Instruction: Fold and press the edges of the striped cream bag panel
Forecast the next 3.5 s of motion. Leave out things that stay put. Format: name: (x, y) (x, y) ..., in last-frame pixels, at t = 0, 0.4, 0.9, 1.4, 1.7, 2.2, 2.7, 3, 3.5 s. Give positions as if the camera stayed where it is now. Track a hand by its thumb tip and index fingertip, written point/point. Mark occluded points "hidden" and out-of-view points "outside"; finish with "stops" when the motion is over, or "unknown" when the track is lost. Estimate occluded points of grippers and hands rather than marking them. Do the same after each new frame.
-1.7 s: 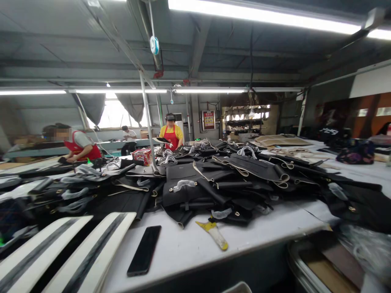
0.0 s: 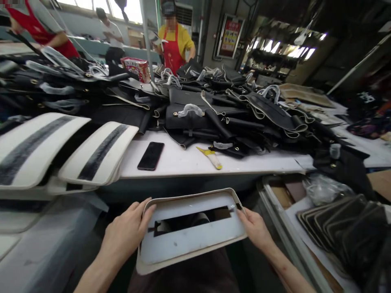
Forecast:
left hand: (151, 210)/(150, 208) (159, 196)/(151, 210) (156, 214)/(153, 213) (136, 241)/(142, 246) (140, 245)/(145, 245) (151, 214)/(144, 213) (147, 205)/(146, 213) (151, 212)/(148, 211) (141, 240)/(141, 244)
right hand: (236, 210)/(232, 216) (237, 211)/(235, 220) (236, 222)/(233, 214) (240, 223)/(239, 220) (241, 226)/(235, 221) (232, 204)/(231, 203) (226, 189)/(228, 199) (232, 205)/(230, 213) (236, 212)/(232, 213)

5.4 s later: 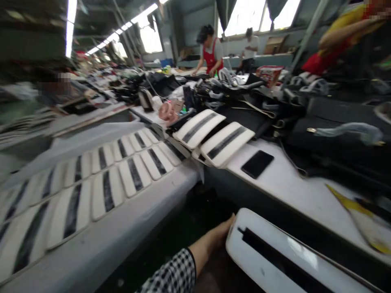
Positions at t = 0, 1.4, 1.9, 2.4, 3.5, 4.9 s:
cream-rimmed bag piece with slotted white board: hidden hidden (307, 289) (299, 283) (300, 278) outside

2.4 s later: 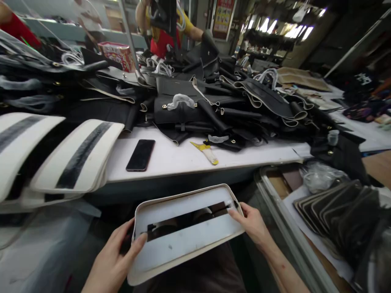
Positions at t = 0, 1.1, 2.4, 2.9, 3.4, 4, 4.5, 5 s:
cream-rimmed bag piece with slotted white board: (186, 226) (185, 223) (222, 204) (182, 205) (147, 205) hidden hidden hidden
cream panel with black stripe: (82, 154) (82, 154) (82, 154) (82, 154) (81, 153) (80, 143) (62, 138) (78, 151)
left hand: (142, 233)/(136, 222) (146, 222)/(141, 221) unknown
right hand: (230, 209)/(230, 212) (233, 207)/(235, 216) (243, 221)/(243, 215) unknown

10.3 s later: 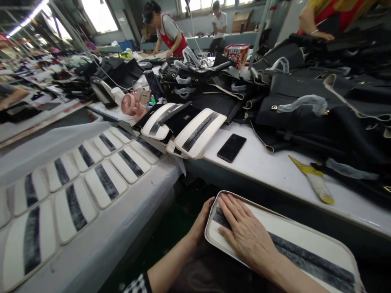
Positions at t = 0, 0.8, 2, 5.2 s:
cream-rimmed bag piece with slotted white board: (278, 247) (285, 249) (283, 250) (291, 247)
cream panel with black stripe: (278, 245) (285, 248) (283, 248) (291, 246)
left hand: (211, 204)/(217, 199) (214, 206)/(221, 199) (217, 208)/(223, 199) outside

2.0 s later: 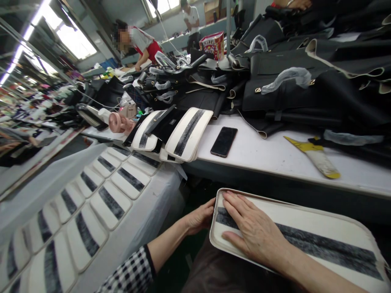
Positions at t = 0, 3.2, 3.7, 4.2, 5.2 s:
cream-rimmed bag piece with slotted white board: (290, 240) (296, 237) (296, 240) (283, 233) (277, 233)
cream panel with black stripe: (290, 238) (297, 235) (295, 237) (282, 231) (275, 231)
left hand: (216, 208)/(223, 197) outside outside outside outside

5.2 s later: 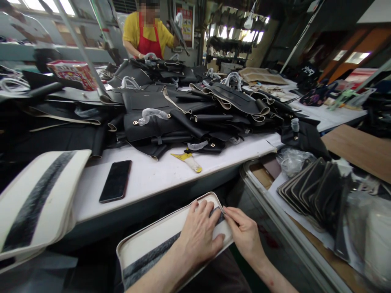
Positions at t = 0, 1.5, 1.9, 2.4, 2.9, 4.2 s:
cream panel with black stripe: (173, 243) (175, 240) (174, 240) (175, 240) (172, 243) (179, 238)
left hand: (225, 237)/(222, 216) (224, 236)/(221, 211) (225, 236)/(220, 213) (225, 236)/(220, 213) (225, 238)/(226, 208) (228, 236)/(228, 208)
right hand: (227, 215)/(221, 209) (227, 211)/(228, 222) (228, 212)/(230, 220) (229, 212)/(229, 219) (232, 224)/(222, 219) (220, 201)/(211, 214)

